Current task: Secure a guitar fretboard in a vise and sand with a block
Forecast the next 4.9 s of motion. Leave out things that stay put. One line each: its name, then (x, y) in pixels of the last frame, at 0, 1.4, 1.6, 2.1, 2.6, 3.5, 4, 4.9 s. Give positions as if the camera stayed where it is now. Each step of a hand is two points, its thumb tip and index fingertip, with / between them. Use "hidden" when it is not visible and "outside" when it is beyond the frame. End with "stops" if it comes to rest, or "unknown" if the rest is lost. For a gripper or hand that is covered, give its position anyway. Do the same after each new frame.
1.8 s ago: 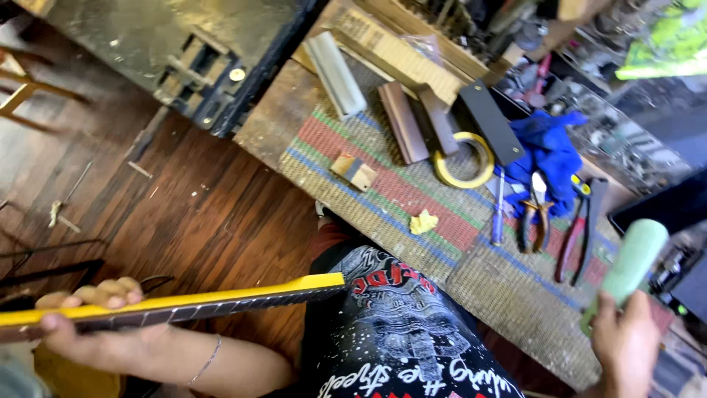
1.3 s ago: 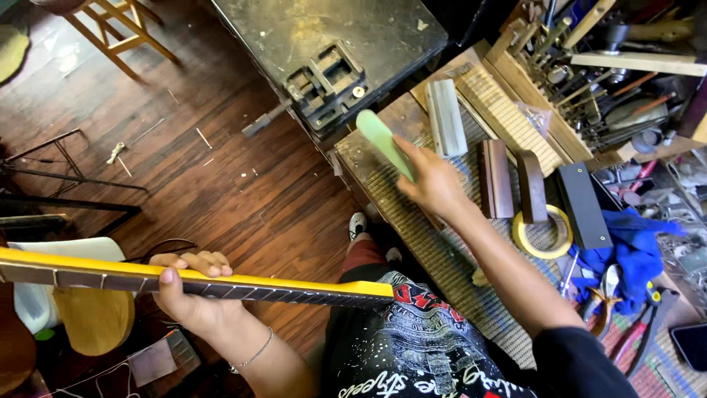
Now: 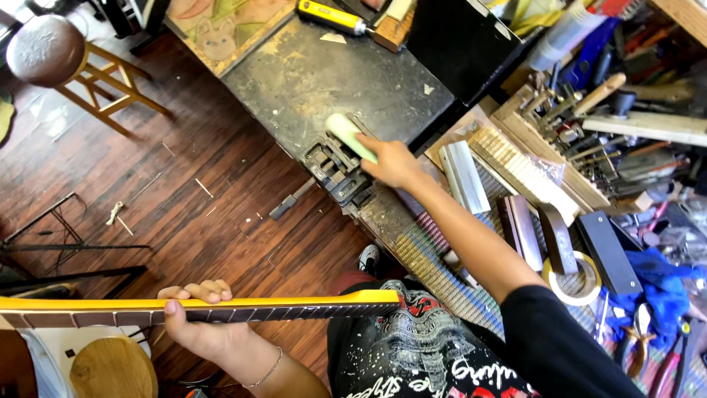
guitar neck with dark fretboard: (166, 312) (314, 220) (448, 273) (415, 294) (422, 221) (417, 212) (414, 212) (410, 208)
light green brush: (356, 140) (365, 88) stops
left hand: (171, 301)/(185, 299) (350, 279)/(327, 273) (427, 314)/(436, 263) (450, 345)/(452, 311) (336, 200)/(339, 193) (283, 204)/(281, 202) (285, 205)/(281, 203) (288, 208)/(279, 201)
right hand: (364, 159)/(354, 134) (439, 356)/(430, 329) (445, 383)/(428, 378) (474, 336)/(479, 306) (470, 288)/(485, 264) (457, 273)/(474, 251) (449, 273)/(465, 254) (444, 269)/(463, 247)

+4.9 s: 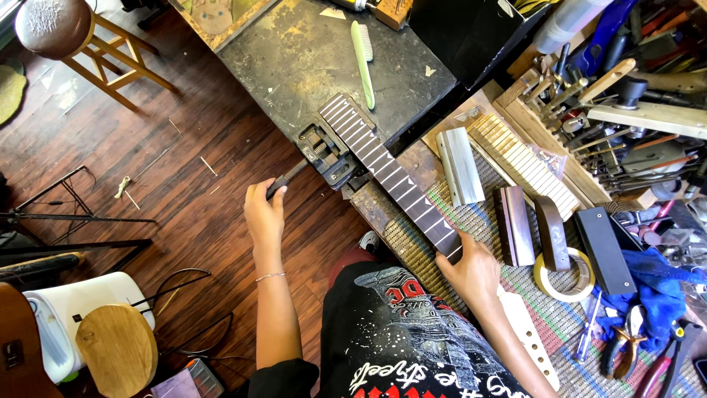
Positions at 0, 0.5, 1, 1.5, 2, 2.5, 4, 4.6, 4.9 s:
guitar neck with dark fretboard: (405, 193) (406, 188) (405, 191) (406, 193) (410, 197) (408, 198) (407, 193) (418, 203) (420, 205)
left hand: (282, 188)/(273, 182) (284, 185)/(279, 183) (284, 180)/(278, 186) (301, 188)/(295, 195) (303, 190)/(291, 182) (289, 179)/(283, 182) stops
right hand: (436, 256)/(457, 235) (441, 256)/(457, 235) (441, 259)/(456, 237) (443, 260)/(458, 237) (446, 266)/(461, 242) (445, 267)/(460, 243) (452, 281)/(462, 241) (475, 306)/(491, 257) (482, 308)/(495, 266)

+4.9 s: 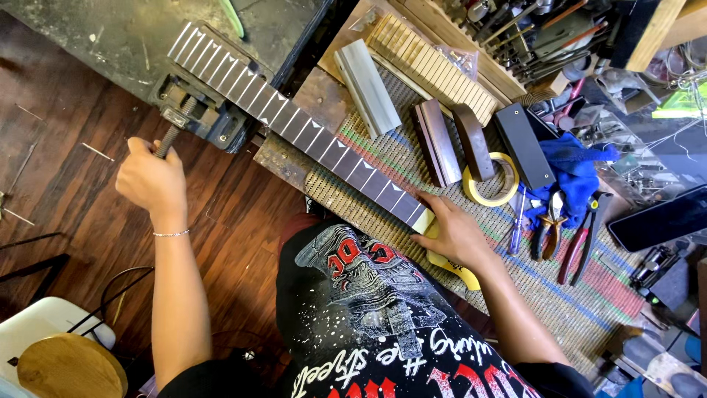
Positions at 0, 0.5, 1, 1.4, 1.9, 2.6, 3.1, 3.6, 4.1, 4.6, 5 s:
guitar neck with dark fretboard: (326, 147) (325, 143) (322, 142) (320, 140) (315, 138) (311, 135) stops
left hand: (157, 148)/(150, 154) (174, 148)/(164, 165) (171, 152)/(162, 158) (170, 151)/(162, 158) (169, 151)/(162, 157) (164, 147)/(160, 158) (169, 151)/(155, 158) (182, 166)/(159, 170) (158, 145)/(161, 159) (172, 153)/(158, 161) (182, 164)/(175, 169)
right hand: (411, 240)/(418, 193) (396, 230)/(413, 186) (387, 216)/(402, 187) (383, 213)/(398, 184) (378, 206)/(388, 168) (365, 203)/(380, 172) stops

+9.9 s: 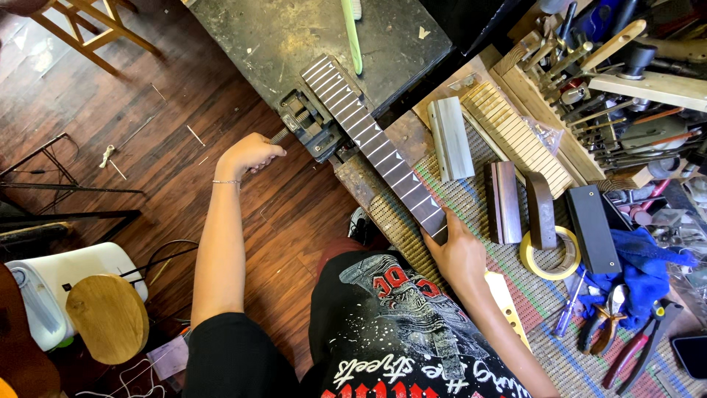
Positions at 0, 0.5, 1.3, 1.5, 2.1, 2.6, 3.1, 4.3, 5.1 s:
guitar neck with dark fretboard: (388, 161) (388, 161) (389, 161) (387, 162) (388, 160) (385, 161) (378, 161) (391, 181) (373, 155)
dark metal vise with screw handle: (314, 122) (314, 122) (314, 120) (312, 124) (312, 121) (305, 119) (300, 119) (299, 112) (301, 112)
left hand: (282, 154)/(271, 158) (282, 155)/(270, 159) (282, 151)/(271, 154) (261, 134)/(262, 147) (264, 140)/(258, 154) (277, 142)/(266, 155) (258, 132)/(254, 145) stops
right hand: (420, 235)/(442, 210) (420, 234)/(442, 211) (421, 233)/(442, 209) (420, 234)/(442, 209) (420, 230)/(442, 207) (416, 242)/(440, 204) (411, 239)/(432, 213) (453, 215)/(452, 219) (407, 226)/(426, 203)

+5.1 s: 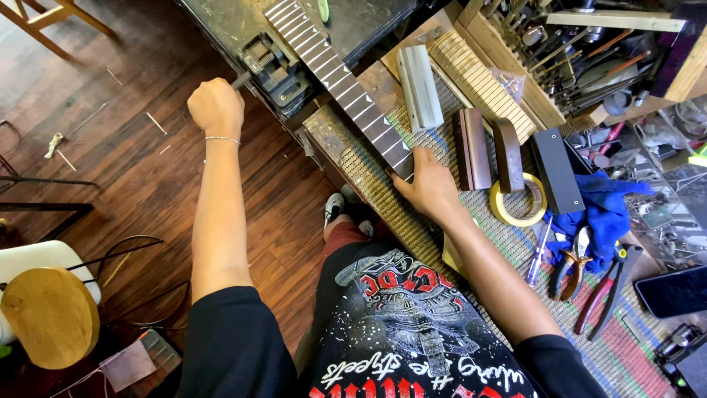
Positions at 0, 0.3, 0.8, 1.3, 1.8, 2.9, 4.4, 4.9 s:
left hand: (226, 96)/(225, 100) (247, 106)/(233, 114) (231, 97)/(221, 100) (246, 104)/(234, 110) (244, 103)/(234, 107) (222, 87)/(223, 102) (243, 111)/(230, 113) (243, 109)/(231, 110)

